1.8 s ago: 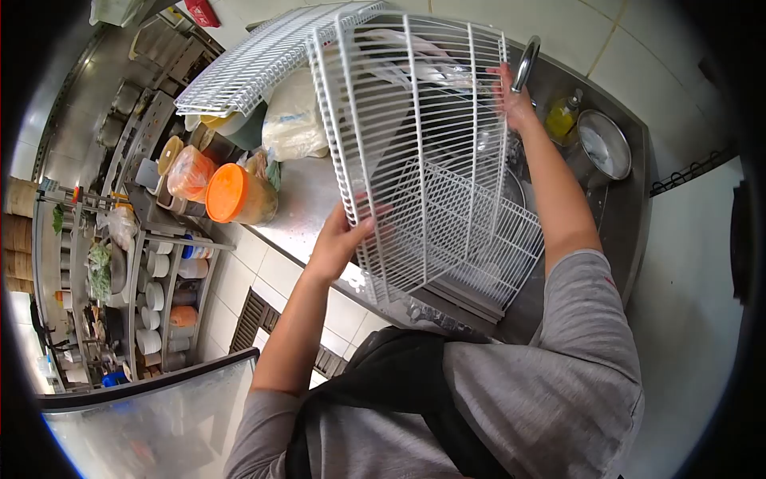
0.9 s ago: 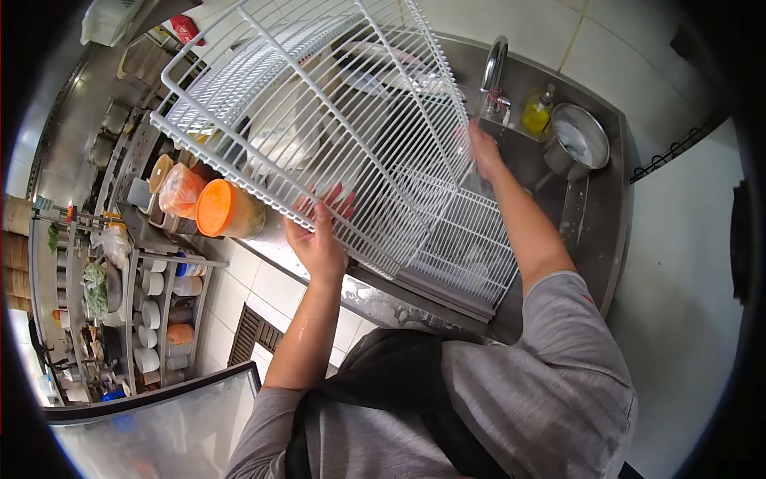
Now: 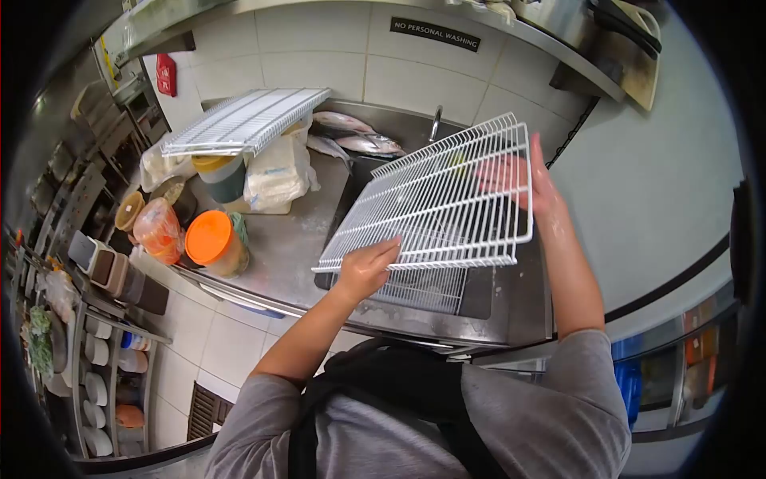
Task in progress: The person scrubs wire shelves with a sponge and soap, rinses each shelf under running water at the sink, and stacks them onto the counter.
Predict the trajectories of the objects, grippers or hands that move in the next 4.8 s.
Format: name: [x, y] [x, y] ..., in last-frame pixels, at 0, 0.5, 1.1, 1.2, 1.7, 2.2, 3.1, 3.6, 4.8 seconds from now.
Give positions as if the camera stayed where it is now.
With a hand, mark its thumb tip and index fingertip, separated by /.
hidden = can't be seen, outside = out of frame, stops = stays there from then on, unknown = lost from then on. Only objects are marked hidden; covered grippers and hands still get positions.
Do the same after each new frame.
white wire shelf: [437, 210] [450, 241] [458, 222] [457, 215] [443, 209] [446, 207] [415, 202] [387, 198] [352, 166]
left hand: [387, 258]/[395, 251] [417, 285]/[421, 282] [425, 170]/[403, 165] [434, 165]/[412, 163] [416, 167]/[402, 161] [430, 167]/[424, 164] [408, 152]/[413, 160] [344, 150]/[352, 160] [277, 144]/[282, 144]
right hand: [539, 133]/[487, 150] [536, 253]/[535, 244] [522, 222]/[523, 214] [518, 214]/[519, 206] [499, 205]/[501, 199] [504, 194]/[501, 186] [461, 177]/[458, 183] [416, 144]/[415, 139] [413, 174]/[413, 180]

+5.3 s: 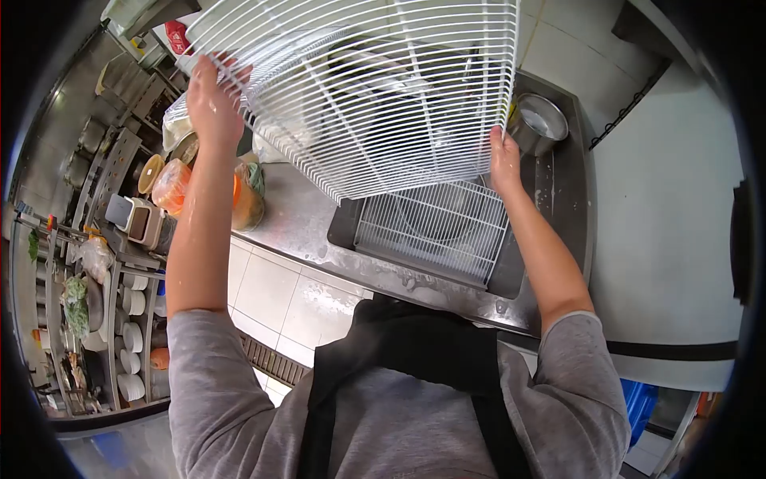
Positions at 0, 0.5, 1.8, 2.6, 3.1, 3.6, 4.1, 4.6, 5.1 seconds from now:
white wire shelf: [377, 90] [424, 109] [136, 100] [252, 65] [255, 74] stops
left hand: [201, 59]/[222, 57] [339, 205]/[345, 204] [54, 148]/[54, 130] [261, 63]/[247, 58] [288, 72]/[280, 61] [323, 197]/[331, 182] [433, 163]/[434, 166] [445, 173]/[443, 157] [438, 182]/[437, 175]
right hand: [492, 128]/[478, 132] [530, 175]/[512, 177] outside/[200, 35] [331, 10]/[323, 13] [342, 32]/[338, 42] [458, 88]/[455, 88] [459, 99]/[455, 101] [468, 109]/[483, 105] [526, 128]/[538, 120]

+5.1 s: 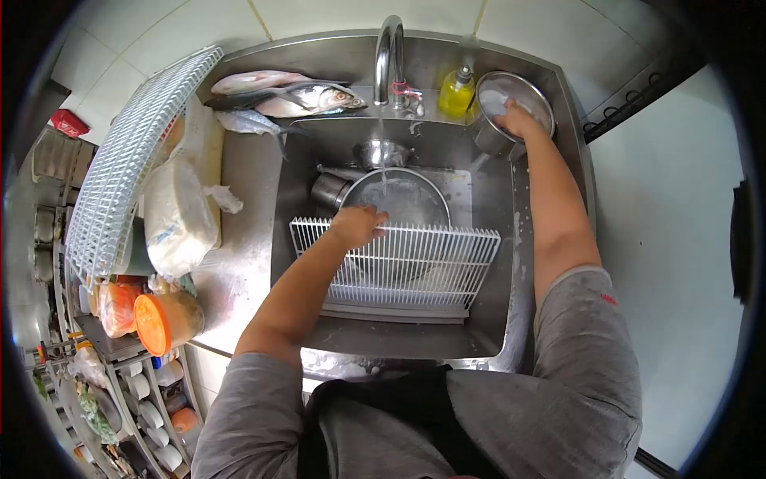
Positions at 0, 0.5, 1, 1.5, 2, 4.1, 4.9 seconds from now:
white wire shelf: [393, 261] [389, 307] [357, 287] [381, 278] [394, 210] hidden [326, 278]
soapy green sponge: [500, 110] [584, 208] [577, 290] [206, 400] [96, 227] hidden [218, 129]
long translucent plastic strip: [393, 309] [392, 319] [400, 331] [424, 350] [436, 326] [409, 372] [409, 372]
left hand: [383, 232]/[381, 220] [353, 314]/[366, 303] [266, 320]/[264, 308] [266, 341]/[267, 335] [285, 311]/[290, 301] unknown
right hand: [493, 120]/[508, 102] [607, 224]/[588, 186] [620, 336]/[604, 276] [171, 347]/[139, 425] [111, 294]/[29, 170] unknown

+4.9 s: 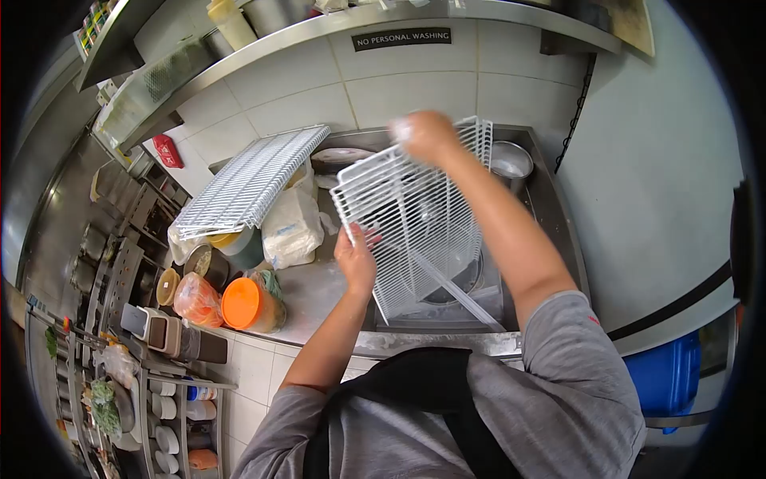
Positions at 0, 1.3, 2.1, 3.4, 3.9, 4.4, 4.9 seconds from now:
white wire shelf: [416, 216] [393, 248] [378, 286] [366, 276] [357, 261] [349, 268] [350, 282]
soapy green sponge: [405, 129] [402, 158] [392, 245] [451, 212] [392, 235] [328, 270] [349, 283]
left hand: [351, 223]/[362, 225] [290, 293]/[286, 275] [341, 288]/[345, 277] [276, 307]/[288, 294] [271, 295]/[286, 287] [282, 292]/[298, 281] [290, 300]/[306, 284]
right hand: [388, 137]/[396, 134] [387, 175]/[398, 144] [374, 262]/[374, 232] [438, 219]/[438, 209] [400, 228]/[420, 214] [310, 279]/[314, 255] [331, 306]/[328, 300]

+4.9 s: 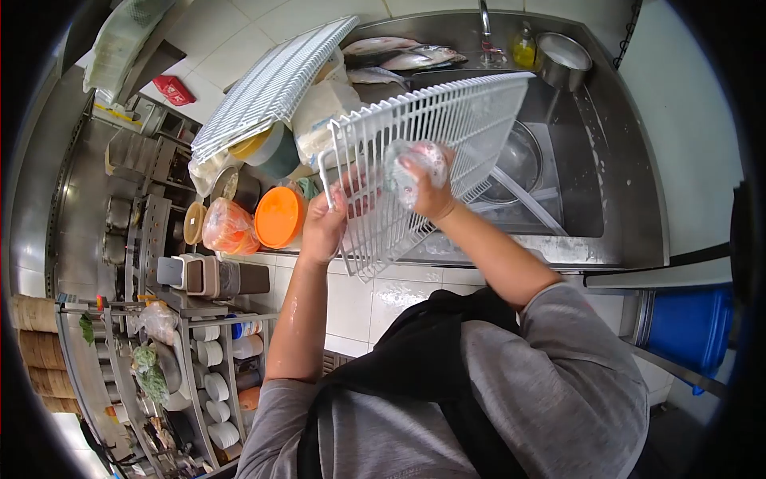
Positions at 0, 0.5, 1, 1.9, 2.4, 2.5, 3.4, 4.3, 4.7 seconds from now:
white wire shelf: [419, 162] [417, 160] [419, 153] [395, 149] [399, 151] [388, 148] [367, 161] [359, 172] [359, 189]
soapy green sponge: [414, 168] [442, 149] [469, 133] [478, 67] [462, 176] [421, 222] [347, 217] [328, 222] [385, 271]
left hand: [341, 193]/[359, 171] [331, 194]/[348, 169] [341, 203]/[353, 180] [296, 219]/[313, 197] [309, 214]/[324, 193] [308, 207]/[322, 187] [294, 205]/[314, 181] [311, 231]/[323, 202] [303, 238]/[319, 194]
right hand: [392, 200]/[390, 190] [429, 159]/[456, 132] [467, 129]/[482, 120] [473, 66]/[477, 62] [463, 171]/[467, 170] [424, 201]/[423, 207] [346, 232]/[334, 216] [326, 237]/[313, 215] [387, 282]/[376, 282]

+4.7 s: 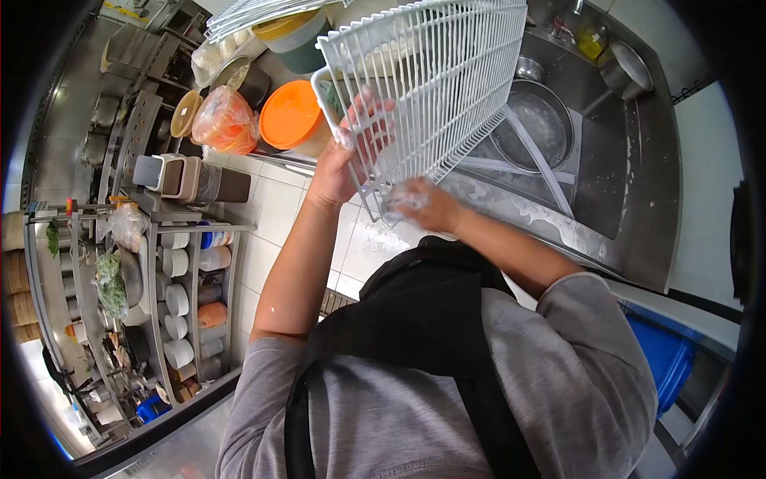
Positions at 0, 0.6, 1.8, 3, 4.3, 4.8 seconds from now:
white wire shelf: [429, 96] [435, 83] [524, 149] [515, 155] [498, 150] [510, 152]
soapy green sponge: [405, 201] [479, 121] [647, 104] [597, 221] [432, 73] [596, 122]
left hand: [346, 132]/[368, 90] [341, 151]/[357, 104] [341, 191]/[354, 175] [435, 154]/[408, 132] [460, 169]/[448, 134] [462, 170]/[450, 133]
right hand: [403, 214]/[392, 211] [474, 121]/[485, 117] [658, 99]/[641, 82] [597, 213]/[602, 213] [426, 77]/[422, 67] [583, 113]/[578, 106]

